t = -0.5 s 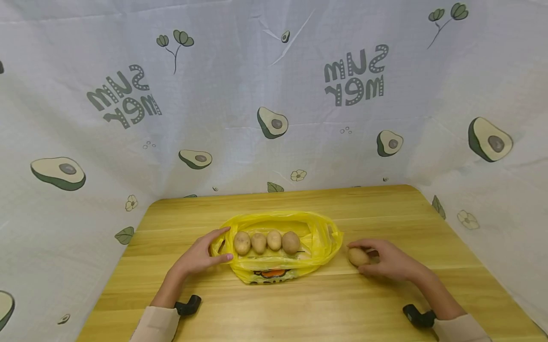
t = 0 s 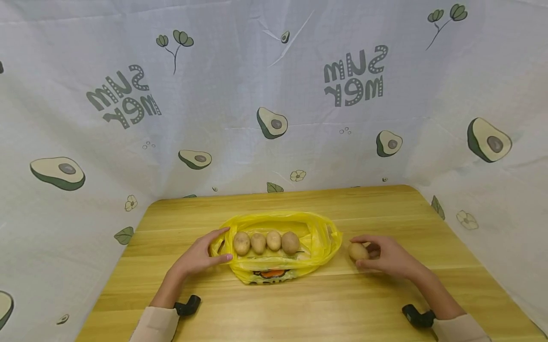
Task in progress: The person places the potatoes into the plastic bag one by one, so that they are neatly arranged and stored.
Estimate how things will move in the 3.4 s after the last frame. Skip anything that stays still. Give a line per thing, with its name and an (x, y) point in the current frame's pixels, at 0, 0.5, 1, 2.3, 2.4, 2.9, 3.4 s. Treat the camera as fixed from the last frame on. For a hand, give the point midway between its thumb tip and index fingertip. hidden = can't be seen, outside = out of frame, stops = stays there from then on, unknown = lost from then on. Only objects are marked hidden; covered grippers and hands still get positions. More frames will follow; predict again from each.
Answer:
light brown potato: (358, 252) (361, 242) (353, 232) (311, 224) (309, 226) (306, 232) (307, 240)
right hand: (365, 254) (368, 242) (360, 234) (317, 228) (315, 230) (312, 235) (313, 242)

